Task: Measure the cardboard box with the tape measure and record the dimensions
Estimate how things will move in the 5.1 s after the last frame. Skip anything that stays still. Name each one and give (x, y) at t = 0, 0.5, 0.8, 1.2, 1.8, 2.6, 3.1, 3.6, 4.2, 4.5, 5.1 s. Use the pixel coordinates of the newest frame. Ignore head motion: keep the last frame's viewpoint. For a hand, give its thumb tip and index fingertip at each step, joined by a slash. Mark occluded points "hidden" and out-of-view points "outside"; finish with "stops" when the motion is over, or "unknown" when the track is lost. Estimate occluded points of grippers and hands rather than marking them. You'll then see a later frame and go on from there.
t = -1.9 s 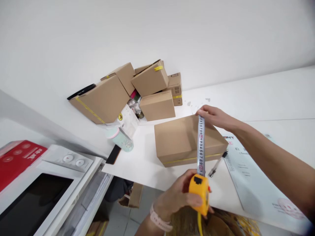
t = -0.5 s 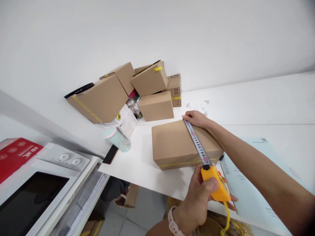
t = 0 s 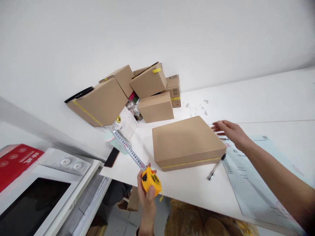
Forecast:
cardboard box with yellow tape: (187, 142) (192, 145) (188, 130) (184, 133) stops
yellow tape measure: (151, 182) (144, 160) (165, 168) (187, 161) (183, 162) (183, 158) (183, 158) (183, 158) (196, 166) (174, 134) (175, 125)
black and clear pen: (216, 167) (216, 167) (216, 167) (216, 167) (216, 167) (216, 167) (216, 167) (216, 167) (216, 167) (219, 169) (250, 169)
left hand: (152, 183)/(144, 170) (142, 159)/(142, 150) (163, 167)/(164, 154) (187, 154)/(193, 155) (183, 155)/(190, 158) (182, 153)/(185, 142) (182, 152)/(186, 142) (181, 152)/(185, 142) (207, 181)/(185, 143) (184, 141)/(169, 120) (207, 166)/(212, 159)
right hand: (214, 121)/(212, 126) (212, 120)/(211, 117) (202, 110)/(199, 110) (196, 111)/(189, 107) (193, 114)/(184, 111) (191, 115)/(183, 113) (191, 114)/(183, 113) (190, 114)/(183, 113) (201, 138)/(198, 139) (224, 155)/(231, 162) (252, 166)/(241, 161)

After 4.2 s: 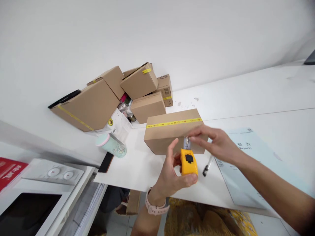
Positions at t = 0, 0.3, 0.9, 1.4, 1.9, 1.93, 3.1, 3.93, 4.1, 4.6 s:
yellow tape measure: (188, 163) (166, 134) (167, 125) stops
black and clear pen: (208, 165) (210, 163) (238, 161) (250, 165) (258, 163) (256, 161) (251, 170) stops
left hand: (198, 176)/(177, 141) (176, 140)/(160, 120) (199, 162)/(203, 155) (257, 219)/(236, 178) stops
right hand: (191, 135)/(188, 137) (214, 150)/(221, 156) (239, 157)/(230, 154) (241, 157)/(230, 153) (227, 160)/(229, 166) (227, 161)/(229, 166) (223, 165)/(230, 170) (225, 164)/(232, 170) stops

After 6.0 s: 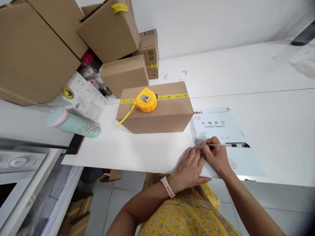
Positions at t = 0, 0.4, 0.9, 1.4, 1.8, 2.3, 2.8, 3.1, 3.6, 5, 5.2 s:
cardboard box with yellow tape: (156, 109) (156, 109) (156, 109) (156, 109) (156, 109) (156, 109) (156, 109) (156, 109) (156, 109) (159, 123) (160, 119)
yellow tape measure: (146, 100) (146, 100) (146, 100) (146, 100) (146, 100) (146, 100) (147, 100) (156, 119) (165, 144) (126, 171) (128, 164)
black and clear pen: (224, 145) (225, 145) (225, 145) (225, 145) (224, 145) (208, 152) (182, 155) stops
left hand: (214, 181)/(204, 153) (214, 181)/(204, 153) (214, 181)/(205, 153) (214, 180)/(205, 153) (215, 182)/(205, 153) (212, 181)/(203, 157) (156, 103)/(138, 86) (157, 120)/(152, 103) (168, 152)/(167, 133) (112, 182)/(118, 150) (117, 172)/(123, 146)
right hand: (202, 142)/(206, 145) (202, 142)/(206, 145) (203, 142)/(207, 146) (203, 141)/(207, 145) (202, 141)/(207, 146) (205, 143)/(200, 133) (204, 140)/(198, 132) (211, 139)/(208, 133) (204, 142)/(192, 151) (195, 141)/(191, 141) (188, 144)/(189, 144)

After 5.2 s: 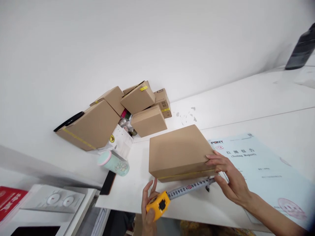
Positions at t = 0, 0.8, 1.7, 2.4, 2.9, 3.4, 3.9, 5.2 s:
cardboard box with yellow tape: (182, 153) (188, 156) (188, 156) (188, 156) (188, 156) (188, 156) (188, 156) (183, 153)
yellow tape measure: (158, 206) (205, 210) (137, 158) (142, 162) (142, 164) (214, 196) (224, 203) (141, 168)
left hand: (151, 210)/(152, 183) (205, 228)/(199, 192) (133, 152)/(142, 157) (135, 157)/(146, 161) (133, 164)/(145, 158) (208, 205)/(213, 193) (215, 211)/(221, 197) (138, 169)/(139, 160)
right hand: (214, 176)/(215, 176) (174, 122)/(185, 126) (204, 132)/(214, 141) (198, 134)/(205, 143) (198, 126)/(204, 133) (170, 130)/(177, 131) (173, 133)/(179, 134) (197, 134)/(196, 131)

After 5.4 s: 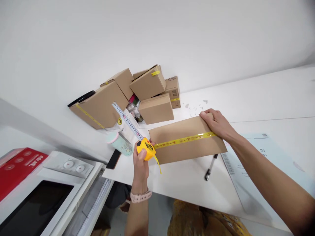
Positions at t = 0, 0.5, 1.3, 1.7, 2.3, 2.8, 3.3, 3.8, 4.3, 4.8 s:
cardboard box with yellow tape: (186, 139) (183, 133) (183, 132) (183, 132) (184, 132) (183, 131) (183, 133) (181, 143) stops
yellow tape measure: (146, 149) (206, 196) (205, 193) (202, 192) (203, 189) (199, 187) (197, 189) (177, 193) (169, 163) (162, 149)
black and clear pen: (211, 167) (211, 167) (211, 167) (211, 167) (211, 167) (211, 167) (211, 167) (211, 167) (211, 167) (223, 166)
left hand: (146, 148)/(145, 141) (215, 216)/(204, 180) (213, 204)/(203, 179) (204, 197)/(201, 178) (213, 201)/(202, 177) (209, 203)/(199, 176) (206, 207)/(198, 177) (176, 211)/(176, 177) (178, 173)/(167, 151) (163, 154)/(164, 145)
right hand: (200, 113)/(201, 117) (196, 109)/(196, 113) (196, 112)/(181, 112) (193, 112)/(180, 112) (192, 114)/(179, 112) (193, 115)/(180, 112) (195, 114)/(180, 113) (202, 139)/(188, 134) (215, 165)/(209, 162) (221, 168)/(219, 166)

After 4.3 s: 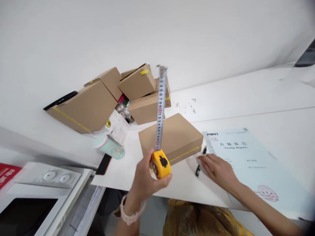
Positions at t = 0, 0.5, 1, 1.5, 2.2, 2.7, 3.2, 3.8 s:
yellow tape measure: (161, 165) (154, 150) (154, 149) (157, 144) (170, 137) (166, 136) stops
black and clear pen: (201, 161) (215, 162) (223, 114) (196, 113) (219, 114) (303, 157) (246, 162) (235, 162)
left hand: (169, 174)/(158, 152) (155, 156)/(155, 146) (155, 157)/(156, 146) (157, 153)/(158, 134) (174, 142)/(172, 128) (234, 200)/(227, 172) (248, 216)/(237, 183) (249, 218)/(233, 184)
right hand: (204, 161)/(199, 159) (210, 164)/(208, 161) (210, 120)/(208, 115) (189, 117)/(193, 123) (211, 120)/(208, 111) outside/(265, 141) (230, 161)/(226, 161) (220, 166)/(224, 168)

